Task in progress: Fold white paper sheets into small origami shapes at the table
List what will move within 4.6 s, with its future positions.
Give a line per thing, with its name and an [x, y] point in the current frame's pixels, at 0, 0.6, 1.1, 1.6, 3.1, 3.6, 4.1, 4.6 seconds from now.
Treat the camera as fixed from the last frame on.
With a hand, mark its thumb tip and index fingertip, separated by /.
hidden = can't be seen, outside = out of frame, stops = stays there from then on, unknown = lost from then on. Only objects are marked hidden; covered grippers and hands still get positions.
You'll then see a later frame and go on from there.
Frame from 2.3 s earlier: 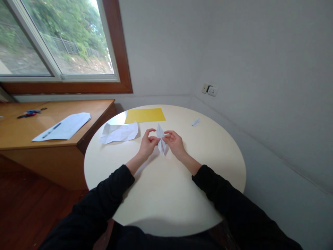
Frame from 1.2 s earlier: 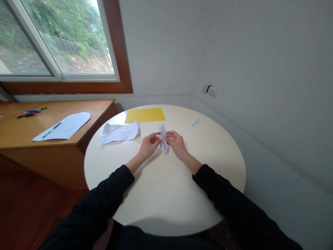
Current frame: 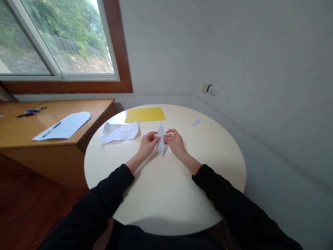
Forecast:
right hand: [163, 137]/[167, 134] [161, 140]/[162, 137] [163, 138]/[161, 138] [161, 140]/[159, 136] [165, 138]/[165, 139] [165, 138]/[160, 138] [165, 139]/[162, 138] [164, 138]/[163, 138]

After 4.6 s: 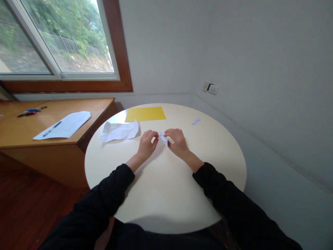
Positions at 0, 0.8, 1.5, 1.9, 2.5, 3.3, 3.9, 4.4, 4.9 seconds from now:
left hand: [156, 138]/[158, 139] [158, 140]/[161, 139] [157, 138]/[157, 135] [159, 137]/[160, 136] [162, 136]/[159, 137] stops

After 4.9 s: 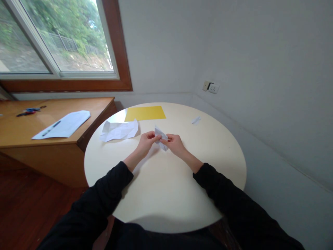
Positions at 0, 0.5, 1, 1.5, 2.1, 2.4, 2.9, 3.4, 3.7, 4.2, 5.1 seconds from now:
left hand: [161, 137]/[161, 137] [159, 134]/[158, 136] [162, 136]/[160, 138] [160, 135]/[158, 137] [159, 135]/[159, 136] [159, 134]/[155, 134] [162, 137]/[164, 136] [163, 137]/[163, 136] [163, 136]/[163, 134] [163, 136]/[161, 137] [161, 135]/[156, 131]
right hand: [159, 140]/[163, 143] [160, 140]/[165, 144] [160, 140]/[166, 145] [160, 139]/[161, 141] [163, 136]/[162, 139] [164, 134]/[163, 137] [163, 136]/[162, 136] [163, 137]/[163, 138] [162, 137]/[163, 137] [162, 137]/[165, 138] [162, 136]/[166, 133]

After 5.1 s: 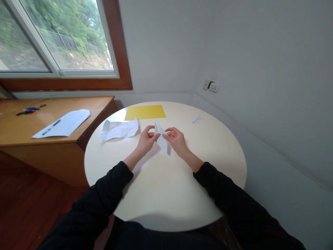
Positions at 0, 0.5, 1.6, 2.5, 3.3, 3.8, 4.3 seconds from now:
left hand: [161, 134]/[156, 130] [158, 133]/[160, 130] [155, 135]/[159, 132] [160, 137]/[157, 124] [162, 138]/[164, 136] [160, 136]/[161, 134] [158, 133]/[157, 130]
right hand: [162, 135]/[166, 132] [163, 134]/[165, 133] [167, 136]/[163, 132] [163, 135]/[166, 130] [168, 134]/[165, 135] [169, 134]/[166, 134] [164, 135]/[165, 134]

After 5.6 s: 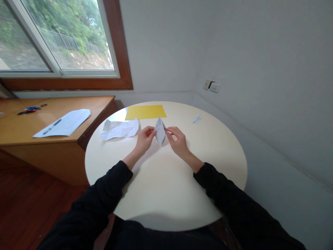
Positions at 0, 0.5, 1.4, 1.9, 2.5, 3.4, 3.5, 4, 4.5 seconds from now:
folded white origami paper: [160, 131] [161, 136] stops
left hand: [159, 131]/[157, 131] [161, 135]/[160, 133] [159, 132]/[160, 135] [161, 135]/[160, 136] [161, 135]/[160, 136] [162, 135]/[158, 124] [161, 135]/[160, 128] [155, 134]/[161, 132] [161, 135]/[162, 131]
right hand: [167, 133]/[163, 130] [163, 136]/[161, 130] [162, 139]/[160, 131] [167, 132]/[163, 130] [166, 133]/[164, 129] [165, 133]/[166, 132] [164, 135]/[165, 132] [167, 137]/[165, 136] [166, 137]/[163, 135]

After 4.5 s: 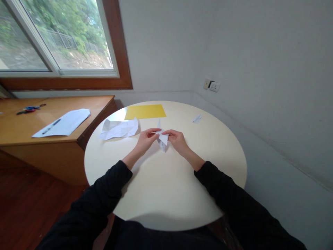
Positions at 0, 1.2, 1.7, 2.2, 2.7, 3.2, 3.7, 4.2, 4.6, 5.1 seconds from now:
folded white origami paper: [162, 138] [161, 136] [162, 136] [161, 131] [160, 132] [157, 133] [158, 135] [157, 141] [162, 137] [161, 137]
left hand: [160, 135]/[161, 131] [163, 137]/[161, 136] [156, 135]/[161, 134] [162, 135]/[157, 131] [160, 133]/[156, 129] [157, 130]/[153, 137] [155, 128]/[152, 131] [160, 138]/[161, 137] [158, 130]/[162, 137] [162, 134]/[162, 138]
right hand: [165, 137]/[163, 135] [163, 135]/[162, 135] [168, 134]/[164, 135] [163, 135]/[166, 129] [163, 135]/[163, 134] [163, 137]/[159, 138] [162, 139]/[159, 141] [160, 139]/[159, 140] [163, 134]/[165, 131] [164, 134]/[166, 129]

